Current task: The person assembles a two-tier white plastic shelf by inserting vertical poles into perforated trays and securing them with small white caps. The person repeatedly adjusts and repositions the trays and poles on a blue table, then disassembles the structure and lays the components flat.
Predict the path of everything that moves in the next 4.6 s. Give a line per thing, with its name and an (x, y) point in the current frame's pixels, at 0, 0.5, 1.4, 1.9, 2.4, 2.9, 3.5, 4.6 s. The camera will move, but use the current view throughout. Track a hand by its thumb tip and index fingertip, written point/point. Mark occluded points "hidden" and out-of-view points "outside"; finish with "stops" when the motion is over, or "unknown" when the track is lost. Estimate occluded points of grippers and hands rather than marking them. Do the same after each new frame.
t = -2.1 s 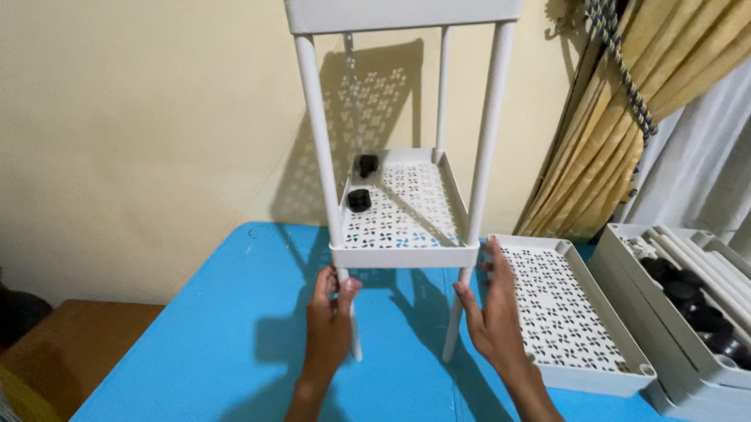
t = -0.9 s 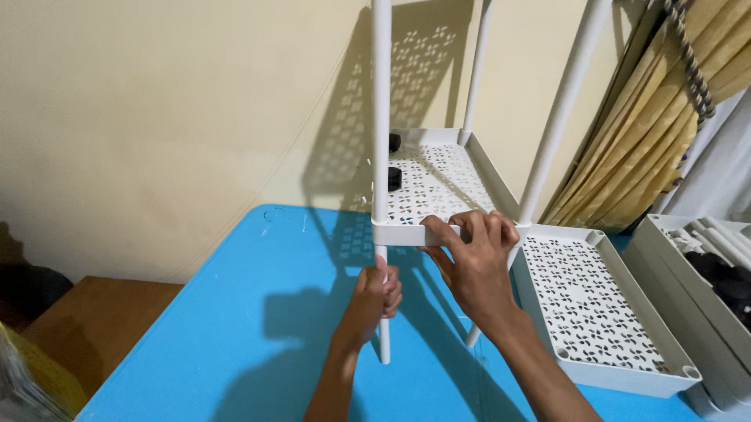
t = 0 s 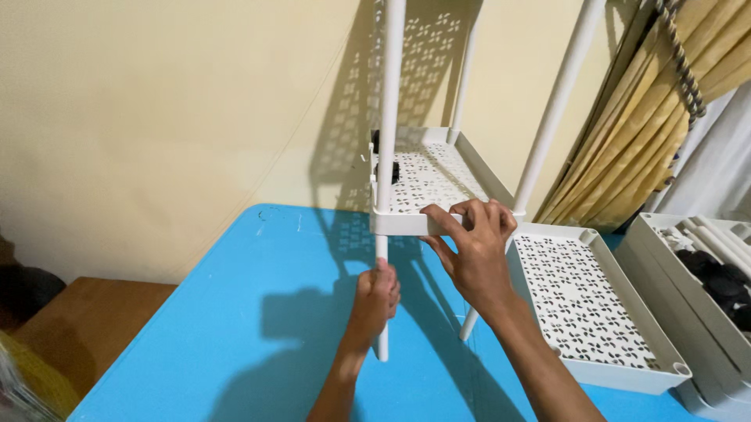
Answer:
two-tier white plastic shelf: (441, 111) (441, 111) (443, 106) (455, 96) (457, 97) (449, 105) stops
white plastic pole: (383, 298) (371, 302) (406, 267) (429, 226) (476, 228) (664, 336) outside hidden
left hand: (382, 259)/(385, 293) (343, 263)/(367, 298) (417, 269)/(418, 259) (440, 233)/(426, 225) (447, 245)/(428, 224) (448, 243)/(416, 201) (451, 241)/(426, 197) (428, 241)/(424, 198)
right hand: (423, 240)/(428, 213) (422, 236)/(427, 208) (441, 238)/(435, 210) (458, 247)/(447, 206) (491, 210)/(481, 197) (691, 272)/(650, 262) outside (519, 262)/(532, 238)

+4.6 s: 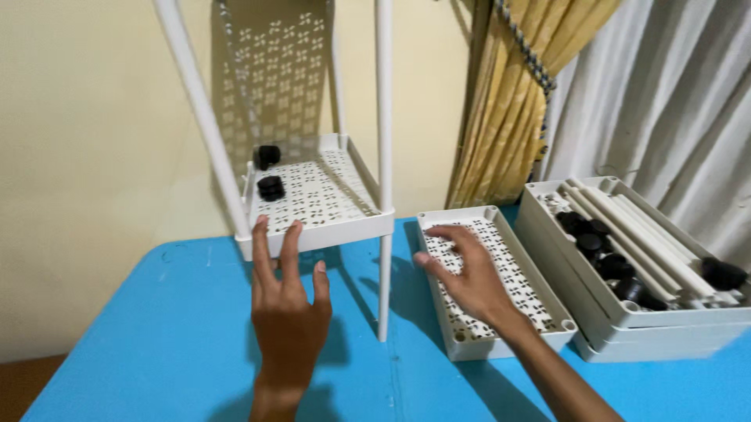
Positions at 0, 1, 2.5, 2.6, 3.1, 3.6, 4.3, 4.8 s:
two-tier white plastic shelf: (299, 123) (286, 128) (296, 122) (294, 122) (275, 115) (299, 118) (315, 129) (326, 134)
white plastic pole: (385, 288) (391, 292) (405, 297) (406, 294) (430, 298) (667, 227) (672, 232) hidden
left hand: (315, 264)/(295, 224) (349, 251)/(322, 244) (358, 231)/(323, 239) (358, 230)/(324, 236) (358, 223)/(322, 236) (384, 222)/(354, 238) (396, 240)/(366, 253) (395, 252)/(367, 262)
right hand: (419, 261)/(430, 233) (406, 242)/(391, 276) (417, 254)/(408, 297) (419, 256)/(406, 296) (432, 291)/(414, 284) (669, 253)/(709, 230) (688, 247)/(673, 228) (480, 216)/(487, 195)

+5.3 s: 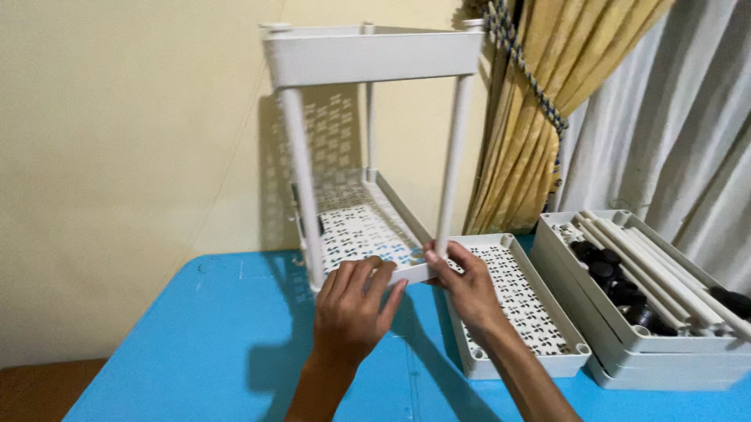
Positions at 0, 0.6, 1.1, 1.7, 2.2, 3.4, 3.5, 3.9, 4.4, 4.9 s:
two-tier white plastic shelf: (366, 158) (392, 166) (383, 165) (381, 160) (377, 180) (383, 175) (384, 177) (388, 182) (387, 174) (390, 175)
white plastic pole: hidden hidden (254, 305) (254, 305) (254, 305) (248, 352) (249, 352) (250, 371) (246, 365) (252, 372)
left hand: (400, 287)/(386, 271) (295, 279)/(297, 227) (322, 276)/(314, 241) (339, 279)/(328, 249) (345, 302)/(334, 269) (269, 307)/(264, 313) (270, 306)/(266, 314) (266, 302)/(277, 335) (269, 309)/(269, 310) (271, 299)/(284, 329)
right hand: (429, 255)/(422, 252) (464, 248)/(449, 239) (484, 231)/(470, 225) (492, 246)/(475, 231) (458, 260)/(453, 257) (466, 256)/(458, 258) (466, 257)/(459, 258) (469, 259)/(460, 257) (468, 253)/(460, 248) (472, 252)/(464, 249)

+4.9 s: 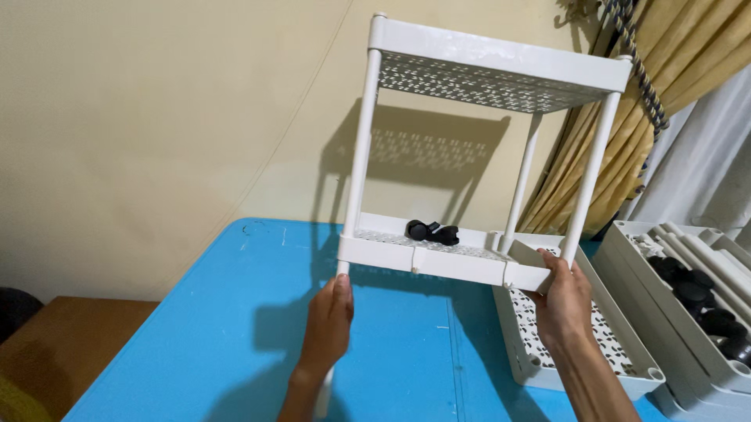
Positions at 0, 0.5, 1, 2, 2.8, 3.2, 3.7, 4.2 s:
two-tier white plastic shelf: (467, 164) (481, 158) (489, 158) (471, 170) (402, 223) (395, 225) (394, 232) (397, 234)
white plastic pole: (332, 338) (334, 318) (330, 319) (360, 363) (291, 344) (292, 343) (295, 359) (318, 384)
left hand: (340, 272)/(347, 304) (351, 290)/(342, 277) (345, 287)/(351, 286) (361, 336)/(364, 329) (288, 311)/(290, 300) (291, 309)/(294, 299) (300, 317)/(304, 307) (321, 357)/(315, 351)
right hand: (550, 254)/(538, 250) (555, 253)/(543, 249) (556, 254)/(546, 248) (543, 266)/(535, 263) (478, 292)/(481, 276) (472, 294)/(477, 284) (460, 306)/(470, 302) (448, 333)/(488, 304)

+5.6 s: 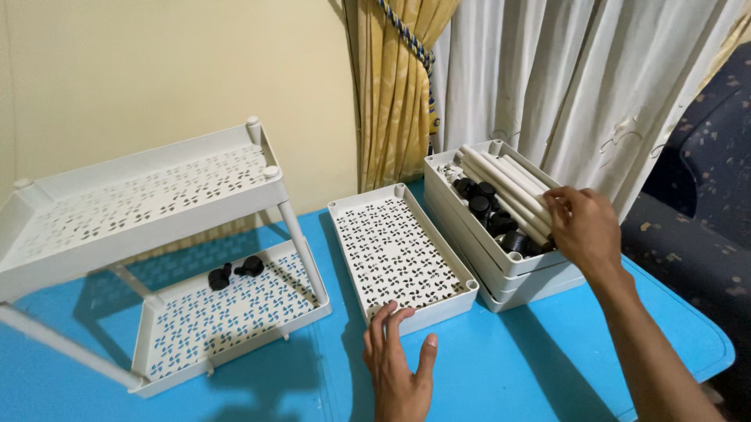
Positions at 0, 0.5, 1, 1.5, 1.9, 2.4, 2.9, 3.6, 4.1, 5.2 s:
small white plastic hook: (209, 367) (209, 367) (209, 367) (209, 367) (209, 367) (207, 370) (205, 370) (207, 372) (203, 374) (246, 364)
small white plastic hook: (284, 332) (284, 332) (284, 332) (284, 332) (277, 330) (280, 331) (276, 331) (277, 330) (278, 319) (251, 368)
left hand: (433, 334)/(411, 311) (381, 342)/(364, 327) (195, 383)/(170, 369) (208, 380)/(186, 351) (214, 381)/(191, 349) (217, 383)/(200, 362) (201, 373)/(201, 368) (198, 379)/(205, 365) (195, 374)/(200, 365) (243, 358)/(241, 357)
right hand: (549, 200)/(550, 194) (533, 195)/(541, 191) (316, 327)/(316, 308) (278, 347)/(270, 313) (278, 343)/(269, 319) (282, 344)/(273, 320) (278, 343)/(268, 320) (276, 331)/(270, 323) (275, 321)/(272, 310) (252, 361)/(248, 356)

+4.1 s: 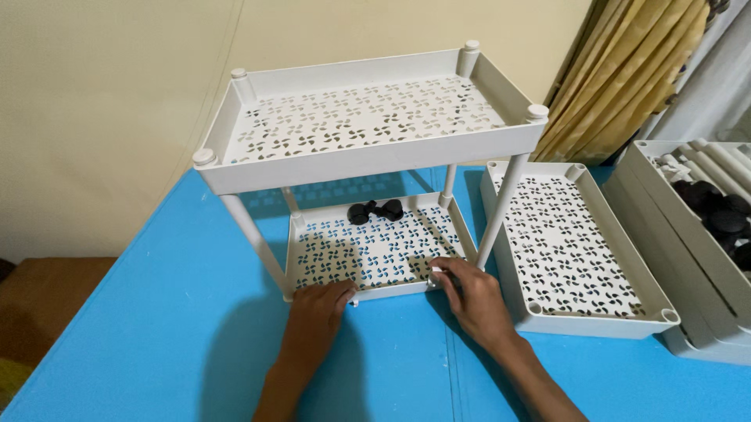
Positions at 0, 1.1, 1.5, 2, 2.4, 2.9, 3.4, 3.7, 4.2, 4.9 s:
small white plastic hook: (353, 298) (395, 305) (430, 274) (485, 293) (549, 308) (730, 212) (711, 164) (698, 159) hidden hidden
small white plastic hook: (437, 273) (403, 312) (434, 284) (480, 299) (539, 310) (723, 213) (707, 165) (694, 160) hidden hidden
left hand: (348, 296)/(350, 289) (396, 299)/(390, 296) (428, 265)/(427, 260) (467, 266)/(467, 245) (501, 268)/(482, 243) (553, 280)/(545, 269) (552, 285)/(545, 280) (545, 282)/(545, 280) (520, 282)/(517, 278) (367, 294)/(359, 282)
right hand: (436, 275)/(434, 263) (410, 306)/(404, 300) (449, 275)/(442, 268) (497, 297)/(498, 287) (559, 313)/(560, 302) (740, 206)/(737, 206) (713, 168)/(721, 166) (701, 165)/(713, 164) (666, 175)/(676, 176) (481, 248)/(491, 228)

